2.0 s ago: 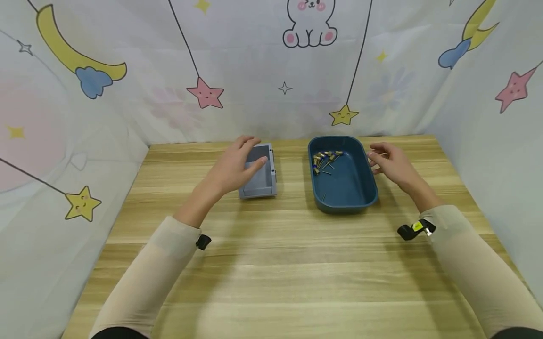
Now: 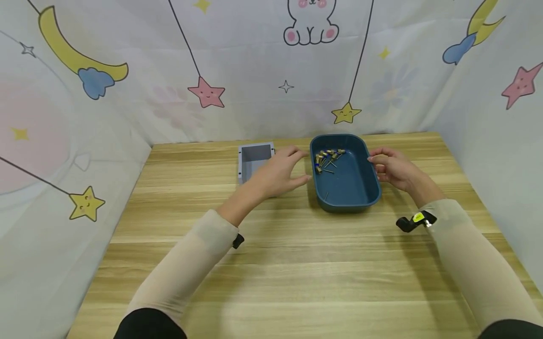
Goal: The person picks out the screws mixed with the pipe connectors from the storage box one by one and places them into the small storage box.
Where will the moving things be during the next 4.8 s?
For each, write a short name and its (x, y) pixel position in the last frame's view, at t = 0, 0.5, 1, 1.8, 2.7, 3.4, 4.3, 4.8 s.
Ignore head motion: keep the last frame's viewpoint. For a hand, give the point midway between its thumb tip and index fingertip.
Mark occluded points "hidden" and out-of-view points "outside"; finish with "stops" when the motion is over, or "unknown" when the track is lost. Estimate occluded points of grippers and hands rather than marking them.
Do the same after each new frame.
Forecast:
left hand: (305, 166) (313, 170) (319, 178) (319, 181) (320, 182) (320, 175) (328, 170) (330, 169)

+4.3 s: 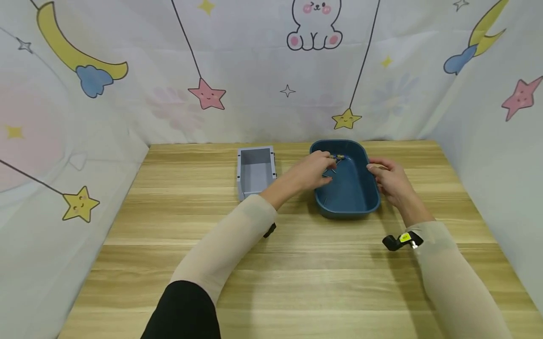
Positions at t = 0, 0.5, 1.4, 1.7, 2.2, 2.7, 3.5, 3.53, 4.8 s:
left hand: (328, 176) (330, 174) (329, 176) (326, 175) (326, 177) (333, 171) (339, 173) (339, 173) (329, 175)

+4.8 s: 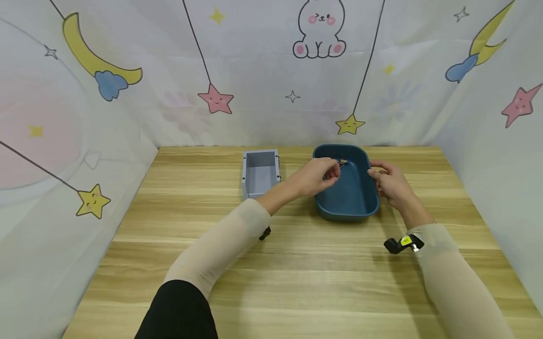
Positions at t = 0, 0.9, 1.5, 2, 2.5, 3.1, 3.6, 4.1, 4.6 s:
small metal screw: hidden (305, 175) (295, 172) (289, 171) (281, 170) (275, 168) (268, 168) (262, 168) (255, 168)
left hand: (332, 178) (313, 176) (302, 174) (296, 172) (288, 170) (282, 168) (275, 167) (268, 167) (262, 167)

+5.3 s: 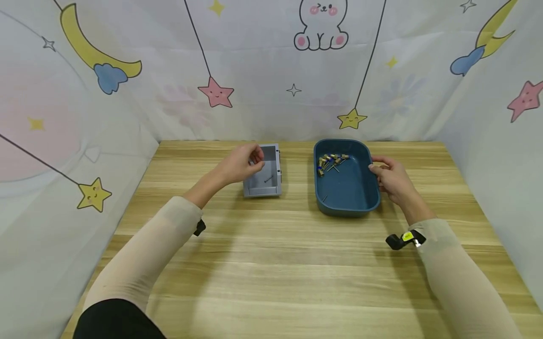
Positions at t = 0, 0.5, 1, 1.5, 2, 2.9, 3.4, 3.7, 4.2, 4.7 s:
left hand: (259, 163) (262, 163) (270, 163) (282, 164) (294, 167) (307, 168) (316, 167) (322, 169) (326, 179) (328, 183)

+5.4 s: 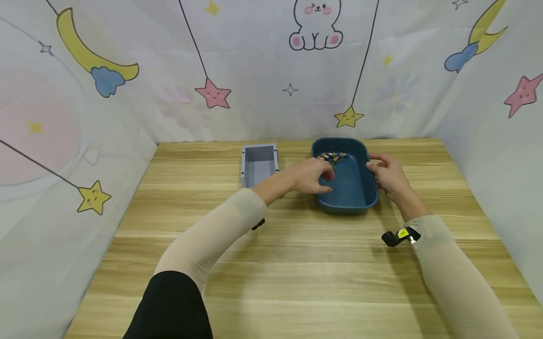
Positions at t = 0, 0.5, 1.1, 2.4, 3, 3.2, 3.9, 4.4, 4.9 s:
left hand: (326, 185) (323, 192) (320, 196) (322, 197) (326, 194) (327, 193) (333, 183) (329, 182) (328, 180)

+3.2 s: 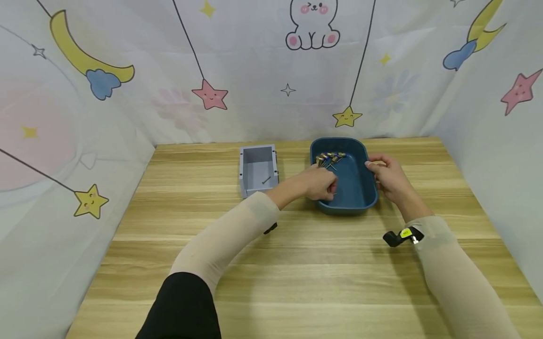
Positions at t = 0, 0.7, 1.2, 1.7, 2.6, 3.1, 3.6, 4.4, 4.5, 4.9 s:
small metal screw: hidden hidden hidden hidden hidden (307, 171) (299, 167) (286, 159) (285, 158) (274, 154)
left hand: (326, 194) (332, 183) (328, 183) (327, 181) (321, 177) (316, 174) (309, 171) (297, 164) (295, 164) (285, 159)

